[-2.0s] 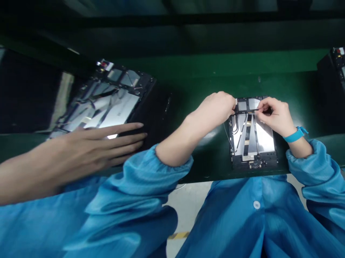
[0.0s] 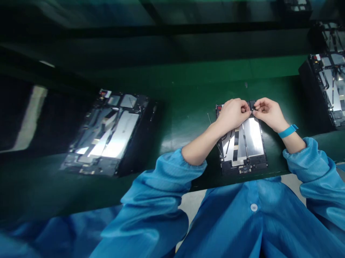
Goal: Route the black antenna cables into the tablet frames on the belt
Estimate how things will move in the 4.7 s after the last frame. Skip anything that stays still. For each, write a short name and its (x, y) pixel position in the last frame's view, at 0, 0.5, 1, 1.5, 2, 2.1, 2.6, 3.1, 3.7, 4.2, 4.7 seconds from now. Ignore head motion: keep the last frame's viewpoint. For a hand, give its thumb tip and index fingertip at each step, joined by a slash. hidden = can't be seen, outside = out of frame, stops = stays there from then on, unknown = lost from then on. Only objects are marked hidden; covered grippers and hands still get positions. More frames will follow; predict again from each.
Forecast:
left hand: (247, 112)/(248, 114) (249, 112)/(248, 114) (217, 110)/(222, 105) (207, 138)/(210, 133) (225, 153)/(218, 146) (224, 153)/(218, 147) (222, 142)/(213, 140) (220, 142)/(211, 140) (219, 136)/(211, 131) (218, 131)/(210, 123) (222, 123)/(212, 118)
right hand: (252, 113)/(255, 107) (252, 115)/(255, 109) (255, 112)/(256, 105) (225, 145)/(221, 147) (226, 136)/(225, 143) (226, 135)/(225, 142) (225, 132)/(222, 138) (226, 129)/(221, 135) (223, 122)/(219, 126) (223, 118)/(218, 117) (227, 115)/(220, 114)

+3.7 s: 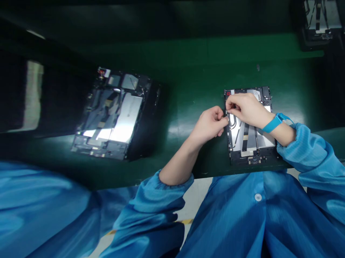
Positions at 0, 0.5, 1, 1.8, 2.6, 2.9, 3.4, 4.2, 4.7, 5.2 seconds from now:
open tablet frame with silver panel: (250, 125) (251, 125) (252, 126) (252, 127) (161, 118) (110, 113) stops
open tablet frame with silver panel: (321, 18) (321, 18) (321, 18) (321, 18) (321, 18) (321, 18) outside (242, 140) (254, 144) (250, 137)
left hand: (227, 124)/(219, 118) (226, 119)/(218, 110) (230, 110)/(220, 104) (228, 108)/(227, 110) unknown
right hand: (232, 109)/(228, 113) (232, 105)/(227, 104) (236, 102)/(229, 100) (265, 106)/(272, 87) (255, 116)/(255, 100) (287, 56)/(293, 54) (289, 17)/(290, 25) (279, 141)/(279, 133) (264, 107)/(258, 105) (261, 106)/(253, 106)

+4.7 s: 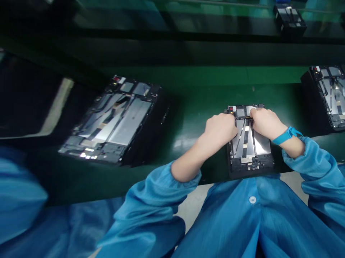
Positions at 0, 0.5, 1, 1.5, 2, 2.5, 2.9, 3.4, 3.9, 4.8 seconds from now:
open tablet frame with silver panel: (250, 140) (247, 134) (247, 131) (247, 132) (247, 131) (246, 130) (250, 134) (260, 128) (263, 126) (263, 123)
left hand: (229, 128)/(230, 129) (225, 125)/(225, 122) (230, 125)/(226, 121) (229, 124)/(226, 121) (230, 120)/(229, 122) (233, 120)/(233, 124) (241, 130)/(240, 125) (250, 126)/(245, 129) (256, 118)/(256, 120) (260, 118)/(262, 118)
right hand: (258, 119)/(252, 118) (255, 118)/(248, 118) (254, 120)/(247, 118) (253, 124)/(246, 118) (254, 126)/(248, 116) (257, 117)/(259, 109) (259, 120)/(251, 113) (263, 122)/(264, 114) (265, 121)/(267, 113) (264, 117)/(271, 109)

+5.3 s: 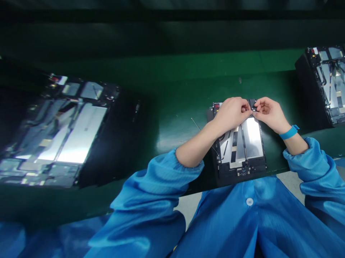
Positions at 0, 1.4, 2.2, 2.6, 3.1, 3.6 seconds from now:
left hand: (247, 111)/(248, 114) (231, 108)/(235, 101) (215, 151)/(206, 127) (220, 154)/(214, 134) (219, 146)/(213, 133) (218, 143)/(211, 136)
right hand: (252, 115)/(255, 107) (254, 113)/(257, 105) (230, 144)/(226, 149) (219, 134)/(218, 139) (220, 132)/(218, 137) (219, 132)/(217, 136)

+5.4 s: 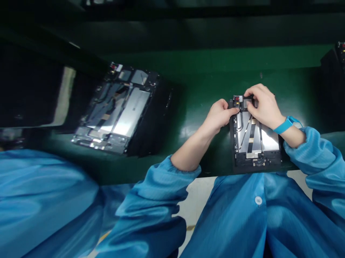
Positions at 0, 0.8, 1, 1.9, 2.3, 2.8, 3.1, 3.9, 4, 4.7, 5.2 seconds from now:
open tablet frame with silver panel: (256, 131) (172, 104) (162, 104) (112, 106) stops
open tablet frame with silver panel: (341, 61) hidden hidden outside (320, 97) (255, 130) stops
left hand: (239, 109)/(227, 107) (149, 82)/(141, 68) unknown
right hand: (250, 103)/(243, 99) (242, 120)/(244, 96) (244, 122)/(239, 105) outside (340, 95)/outside (269, 111)/(264, 108) (264, 104)/(258, 105) (264, 102)/(258, 102) (264, 102)/(258, 102) (263, 102)/(256, 102) (259, 104)/(257, 108)

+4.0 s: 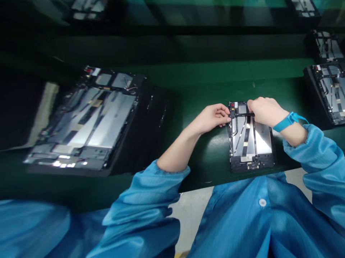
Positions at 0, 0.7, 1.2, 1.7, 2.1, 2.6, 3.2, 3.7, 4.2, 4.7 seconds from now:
left hand: (231, 121)/(228, 115) (230, 120)/(229, 116) (229, 117)/(230, 117) (229, 117)/(231, 118) (229, 117)/(231, 118) (230, 113)/(230, 118) (240, 125)/(239, 122) (245, 119)/(243, 117) (252, 113)/(253, 114) (257, 113)/(256, 116)
right hand: (256, 109)/(250, 109) (255, 108)/(249, 109) (252, 110)/(250, 114) (249, 114)/(249, 118) (248, 116)/(249, 121) (258, 121)/(256, 122) (260, 115)/(260, 118) (262, 117)/(265, 121) (263, 115)/(266, 120) (265, 115)/(269, 119)

